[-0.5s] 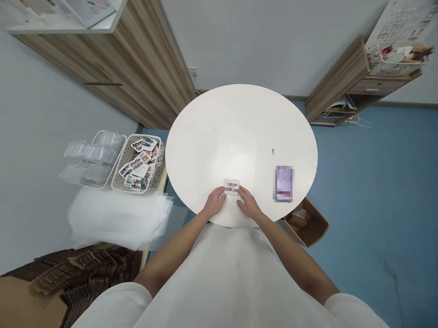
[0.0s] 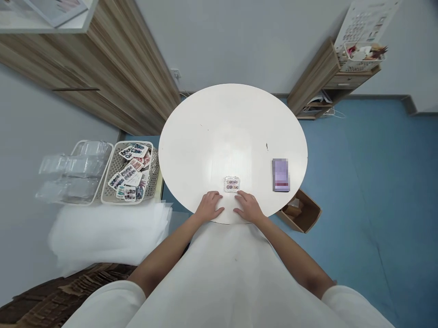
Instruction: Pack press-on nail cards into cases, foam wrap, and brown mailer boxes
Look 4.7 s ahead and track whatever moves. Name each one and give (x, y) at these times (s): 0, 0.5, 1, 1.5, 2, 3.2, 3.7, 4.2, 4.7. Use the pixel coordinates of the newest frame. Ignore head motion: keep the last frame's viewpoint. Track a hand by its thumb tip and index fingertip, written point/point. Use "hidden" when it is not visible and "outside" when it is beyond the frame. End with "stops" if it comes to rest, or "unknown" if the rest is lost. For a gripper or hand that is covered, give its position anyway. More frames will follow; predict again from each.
left hand: (223, 209)/(224, 197) (218, 210)/(220, 199) (212, 194)/(215, 193) (214, 186)/(217, 178) (226, 199)/(230, 187) (219, 192)/(216, 195) (214, 191)/(210, 193) (225, 200)/(230, 186) (224, 194)/(225, 191)
right hand: (235, 210)/(234, 197) (237, 203)/(235, 204) (250, 196)/(248, 197) (247, 187)/(245, 180) (234, 198)/(234, 190) (237, 192)/(236, 190) (248, 188)/(250, 179) (236, 200)/(232, 190) (235, 193)/(235, 191)

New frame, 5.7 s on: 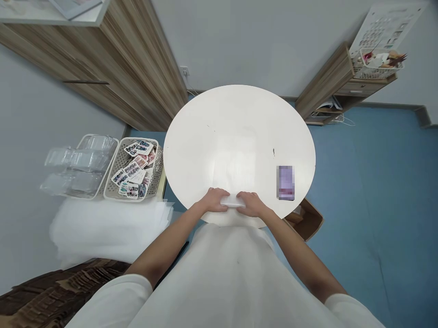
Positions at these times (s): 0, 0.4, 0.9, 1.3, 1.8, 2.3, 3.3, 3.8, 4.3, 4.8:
left hand: (227, 208)/(231, 196) (223, 185)/(222, 184) (228, 198)/(231, 181) (229, 199)/(231, 190) (216, 183)/(214, 185) (230, 195)/(234, 187) (232, 200)/(236, 187) (219, 185)/(210, 182) (230, 193)/(231, 189) (228, 191)/(230, 186)
right hand: (238, 209)/(236, 198) (244, 186)/(241, 186) (237, 199)/(236, 183) (241, 200)/(239, 195) (250, 183)/(249, 178) (247, 185)/(257, 174) (238, 186)/(236, 182) (238, 188)/(237, 182) (236, 189)/(235, 185) (232, 186)/(234, 185)

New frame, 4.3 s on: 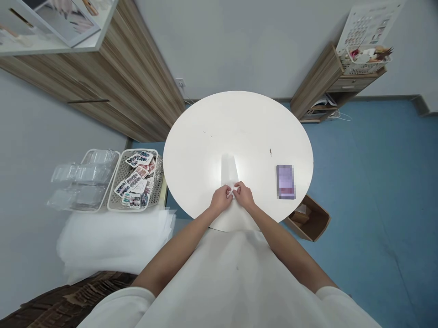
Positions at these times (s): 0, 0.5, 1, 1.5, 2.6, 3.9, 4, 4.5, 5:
white foam wrap sheet: (229, 176) (229, 177) (230, 176) (233, 188) (232, 185) (180, 169) (177, 168) stops
left hand: (230, 196)/(231, 192) (228, 194)/(230, 189) (230, 193)/(231, 183) (230, 203)/(229, 196) (226, 189)/(225, 183) (177, 185)/(172, 175) (175, 184)/(170, 173) (172, 185)/(166, 175) (182, 214)/(183, 206)
right hand: (236, 192)/(234, 188) (232, 189)/(234, 188) (237, 198)/(229, 183) (238, 196)/(235, 195) (241, 184)/(240, 180) (181, 179)/(187, 168) (178, 177)/(184, 166) (181, 177)/(188, 165) (203, 200)/(205, 187)

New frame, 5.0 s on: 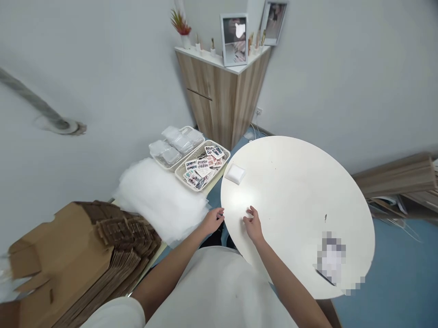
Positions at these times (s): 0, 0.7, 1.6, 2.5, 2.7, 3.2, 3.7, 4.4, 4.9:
brown cardboard mailer box: (58, 260) (58, 260) (85, 250) (71, 251) (74, 245) (74, 255) (118, 242) (226, 207) (269, 224)
left hand: (223, 217)/(225, 210) (119, 287)/(119, 267) outside/(22, 316) (40, 321)/(60, 317) (32, 324)/(54, 316) outside (91, 320)/(107, 309) (189, 241)/(190, 223) (247, 222)/(249, 217)
right hand: (245, 218)/(250, 207) (168, 258)/(165, 235) (112, 247)/(117, 243) (82, 291)/(96, 280) (87, 296)/(102, 283) (87, 268)/(116, 227) (143, 249)/(150, 229) (264, 234)/(265, 213) (301, 253)/(293, 252)

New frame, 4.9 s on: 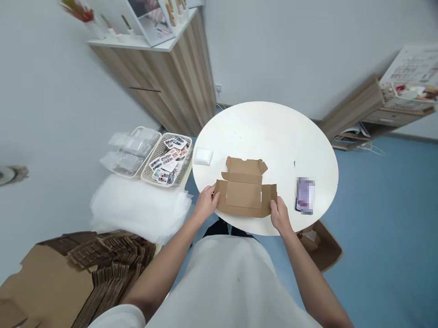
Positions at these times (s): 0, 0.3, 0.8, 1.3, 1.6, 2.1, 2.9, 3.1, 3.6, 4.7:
brown cardboard mailer box: (244, 188) (250, 187) (255, 178) (255, 180) (255, 179) (254, 182) (252, 180) (250, 181) (249, 180) (244, 179)
left hand: (218, 193)/(221, 188) (226, 189)/(230, 182) (232, 185)/(229, 174) (237, 206)/(243, 192) (235, 198)/(244, 188) (238, 195)/(247, 177) (236, 195)/(240, 176) (223, 194)/(218, 178) (226, 187)/(225, 184) (228, 188)/(227, 187)
right hand: (272, 200)/(267, 202) (272, 207)/(269, 205) (276, 201)/(277, 195) (275, 170)/(274, 172) (273, 175)/(271, 177) (272, 181)/(270, 184) (258, 205)/(260, 181) (258, 205)/(259, 181) (253, 204)/(256, 180) (247, 206)/(252, 179)

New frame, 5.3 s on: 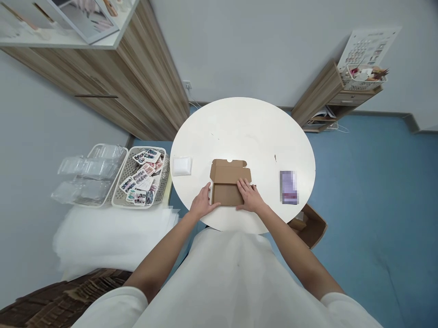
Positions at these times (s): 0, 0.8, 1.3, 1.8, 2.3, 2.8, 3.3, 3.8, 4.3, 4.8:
white foam wrap sheet: (182, 167) (182, 167) (182, 167) (182, 167) (182, 167) (182, 167) (182, 167) (182, 167) (183, 166) (194, 175)
brown cardboard mailer box: (229, 183) (231, 183) (233, 185) (236, 184) (237, 184) (245, 174) (250, 173) stops
left hand: (220, 203)/(211, 183) (222, 209)/(218, 181) (226, 211)/(221, 182) (228, 211)/(223, 182) (225, 205)/(219, 193) (234, 201)/(226, 187) (242, 201)/(230, 186) (198, 191)/(190, 184) (178, 171)/(175, 164) (187, 178)/(187, 173)
right hand: (236, 209)/(237, 182) (256, 192)/(261, 186) (246, 197)/(249, 193) (250, 199)/(251, 195) (250, 202)/(252, 198) (252, 200)/(259, 190) (257, 201)/(266, 189) (226, 199)/(226, 190) (184, 173)/(191, 163) (199, 177)/(202, 170)

